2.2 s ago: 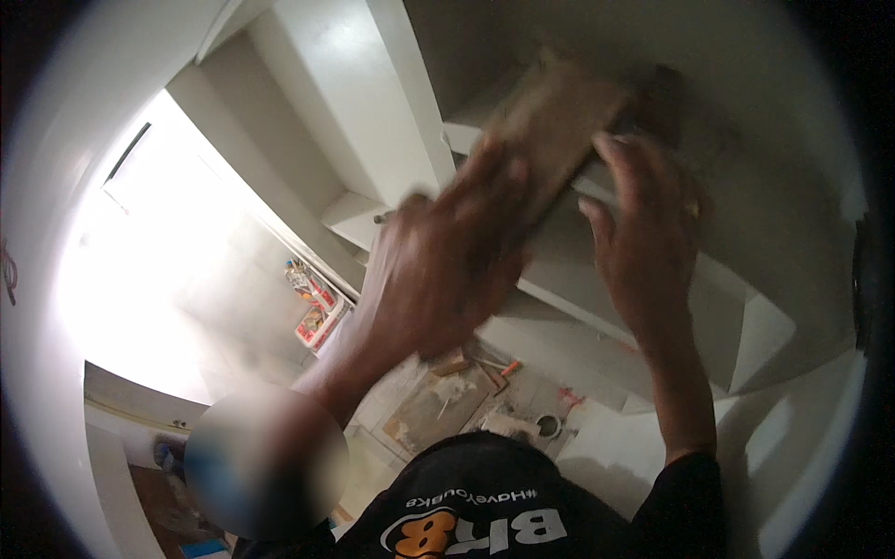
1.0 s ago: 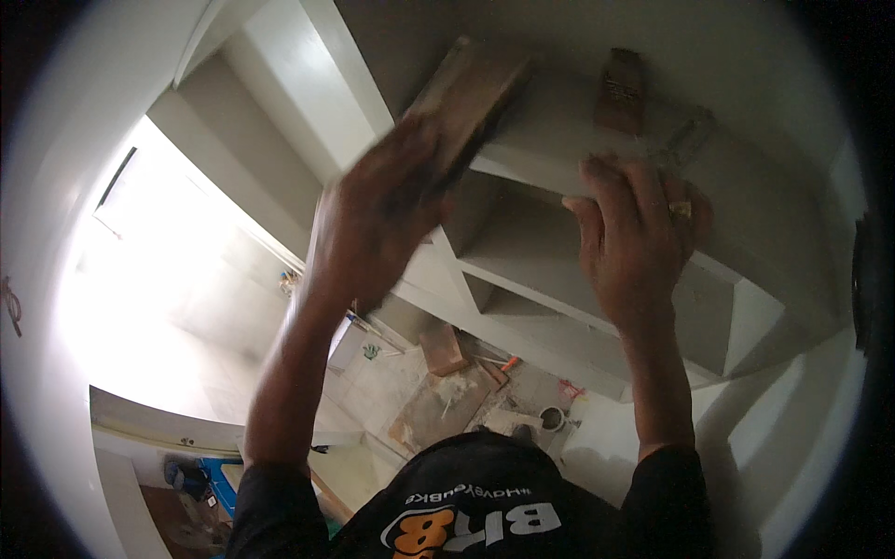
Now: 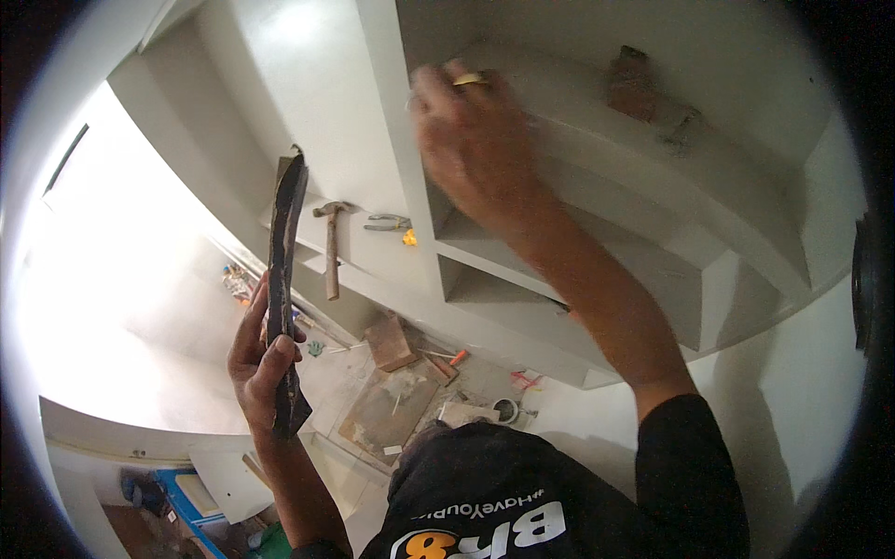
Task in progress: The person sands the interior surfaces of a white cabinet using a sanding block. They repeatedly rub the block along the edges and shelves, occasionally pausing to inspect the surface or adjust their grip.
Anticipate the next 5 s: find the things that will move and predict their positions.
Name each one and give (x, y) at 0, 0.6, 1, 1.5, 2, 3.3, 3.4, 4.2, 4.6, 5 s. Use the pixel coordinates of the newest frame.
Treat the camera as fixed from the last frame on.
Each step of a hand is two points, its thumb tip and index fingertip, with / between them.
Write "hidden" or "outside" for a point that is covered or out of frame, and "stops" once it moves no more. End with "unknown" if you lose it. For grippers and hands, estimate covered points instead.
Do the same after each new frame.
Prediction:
sandpaper-wrapped sanding block: (285, 286) (452, 206) (523, 209) (461, 134) (405, 107) (499, 128) (503, 133) (399, 174) (408, 167) (488, 148)
wooden hand plane: (632, 84) (660, 99) (677, 108) stops
left hand: (285, 337)/(265, 285) (459, 300)/(434, 206) (505, 275)/(506, 193) (451, 199)/(447, 131) (422, 178)/(407, 104) (504, 192)/(489, 108) (494, 212)/(483, 125) (419, 241)/(414, 160) (413, 242)/(424, 157) (486, 218)/(505, 147)
right hand: (438, 127)/(428, 100) (637, 168)/(670, 114) (657, 216)/(681, 151) (647, 191)/(651, 132) (652, 197)/(654, 142) (655, 205)/(655, 159) (659, 206)/(659, 162) (663, 210)/(659, 173) (659, 212)/(663, 178) (651, 209)/(666, 197)

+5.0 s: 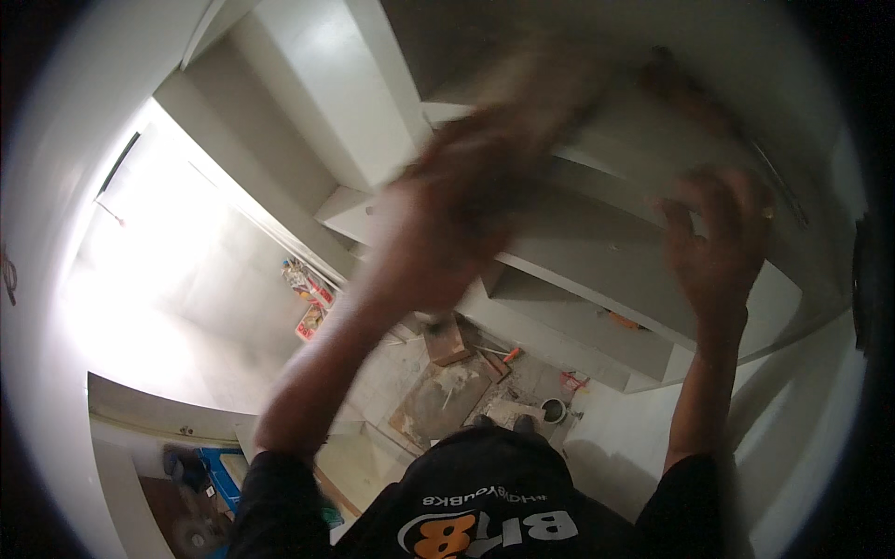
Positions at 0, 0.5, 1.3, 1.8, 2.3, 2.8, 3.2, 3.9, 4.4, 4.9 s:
sandpaper-wrapped sanding block: (496, 147) (301, 253) (383, 251) (734, 285) (376, 303) (394, 362) (411, 356) (430, 354) (442, 360) (422, 358)
left hand: (500, 213)/(513, 145) (302, 339)/(296, 262) (386, 338)/(352, 269) (668, 328)/(722, 283) (373, 372)/(358, 309) (402, 398)/(388, 369) (423, 390)/(408, 362) (438, 387)/(428, 359) (448, 387)/(437, 360) (429, 388)/(412, 358)
right hand: (672, 200)/(684, 187) (577, 159)/(565, 113) (743, 189)/(752, 187) unknown

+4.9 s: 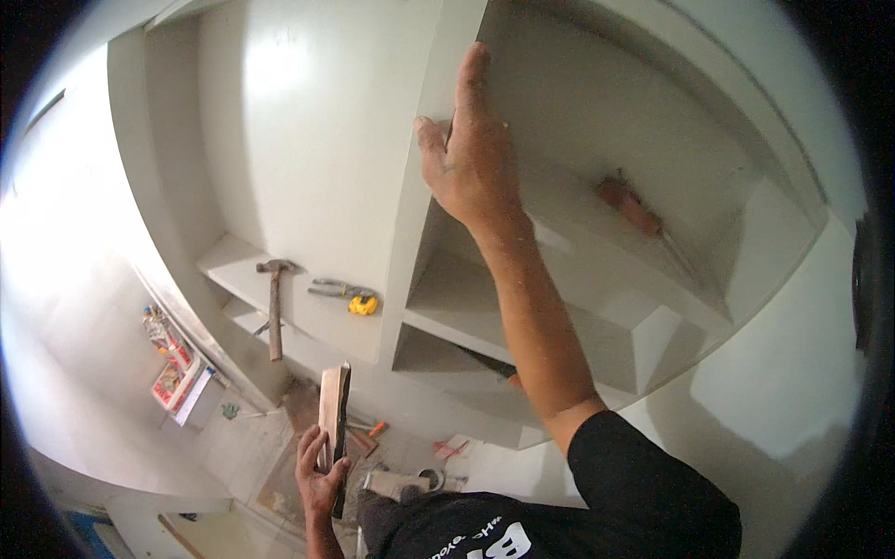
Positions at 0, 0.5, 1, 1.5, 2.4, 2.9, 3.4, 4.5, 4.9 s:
sandpaper-wrapped sanding block: (333, 430) (268, 203) (390, 117) (415, 119) (430, 53) (410, 7) (434, 3) (392, 74) (384, 118)
left hand: (347, 462)/(321, 431) (250, 312)/(247, 240) (325, 166)/(365, 111) (356, 156)/(389, 102) (358, 89)/(431, 53) (329, 10)/outside (337, 9)/outside (321, 125)/(354, 70) (317, 184)/(364, 136)
right hand: (417, 122)/(473, 58) (577, 299)/(557, 242) (548, 221)/(564, 208) (546, 225)/(565, 209) (564, 220)/(560, 217) (562, 221)/(551, 215) (559, 218)/(543, 215) (559, 225)/(546, 220) (553, 231)/(548, 226)

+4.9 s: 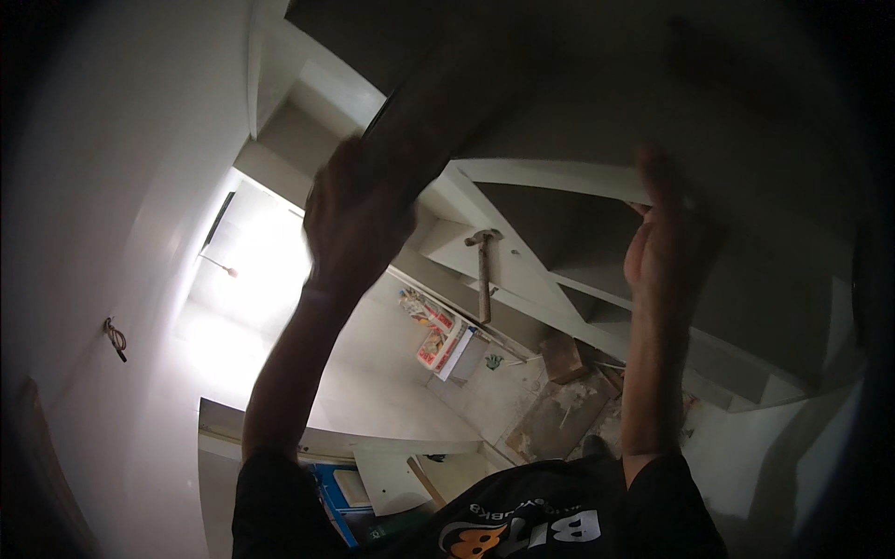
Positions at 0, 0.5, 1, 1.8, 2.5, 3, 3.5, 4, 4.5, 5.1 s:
sandpaper-wrapped sanding block: (413, 133) (388, 137) (351, 71) (287, 96) (328, 48) (343, 81) (364, 130) (399, 99) (361, 165) (330, 111)
left hand: (396, 213)/(399, 165) (362, 211)/(357, 164) (343, 150)/(297, 85) (261, 154)/(243, 94) (321, 118)/(297, 55) (336, 147)/(320, 96) (354, 198)/(335, 152) (402, 178)/(391, 133) (359, 209)/(339, 165) (317, 168)/(296, 114)
right hand: (629, 166)/(646, 150) (625, 157)/(636, 138) (635, 156)/(642, 142) (636, 160)/(644, 149) (634, 163)/(641, 153) (638, 165)/(640, 155) (631, 165)/(623, 155) (641, 153)/(637, 135) (630, 152)/(624, 140) (645, 149)/(645, 143)

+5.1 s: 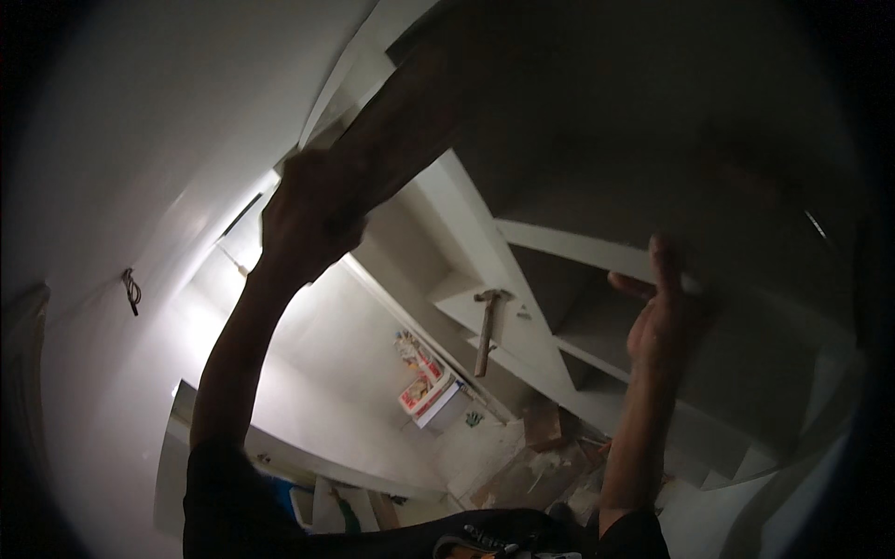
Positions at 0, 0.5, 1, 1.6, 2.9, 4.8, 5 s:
sandpaper-wrapped sanding block: (380, 147) (357, 110) (329, 137) (335, 117) (342, 381) (376, 173) (427, 169)
left hand: (355, 197)/(349, 140) (336, 155)/(331, 100) (301, 193)/(317, 142) (318, 159)/(317, 88) (335, 424)/(328, 380) (369, 243)/(365, 181) (412, 227)/(407, 172)
right hand: (653, 236)/(653, 229) (647, 239)/(648, 233) (650, 239)/(647, 234) (652, 238)/(650, 233) (336, 119)/(378, 56) (594, 252)/(589, 237) (577, 249)/(574, 239)

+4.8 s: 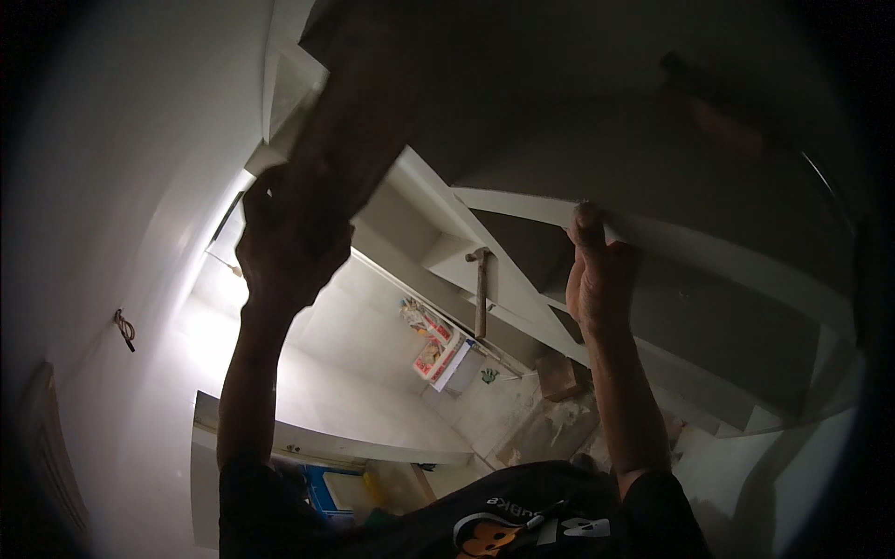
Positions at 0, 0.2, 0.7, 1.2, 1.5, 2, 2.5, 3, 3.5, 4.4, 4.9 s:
sandpaper-wrapped sanding block: (336, 157) (390, 141) (405, 162) (378, 204) (382, 187) (367, 153) (348, 113) (370, 197) (377, 140) (390, 208) (290, 291)
left hand: (342, 227)/(323, 168) (385, 202)/(370, 148) (386, 228)/(361, 179) (373, 231)/(364, 190) (376, 220)/(369, 182) (374, 207)/(369, 161) (363, 172)/(348, 118) (369, 235)/(359, 183) (393, 210)/(379, 161) (401, 255)/(379, 215) (327, 346)/(298, 314)
right hand: (573, 209)/(571, 190) (555, 207)/(554, 194) (555, 202)/(553, 184) (572, 198)/(564, 185) (576, 207)/(570, 192) (574, 213)/(576, 188) (578, 218)/(569, 188) (571, 207)/(562, 179) (560, 200)/(564, 188) (570, 191)/(561, 188) (559, 228)/(565, 198)

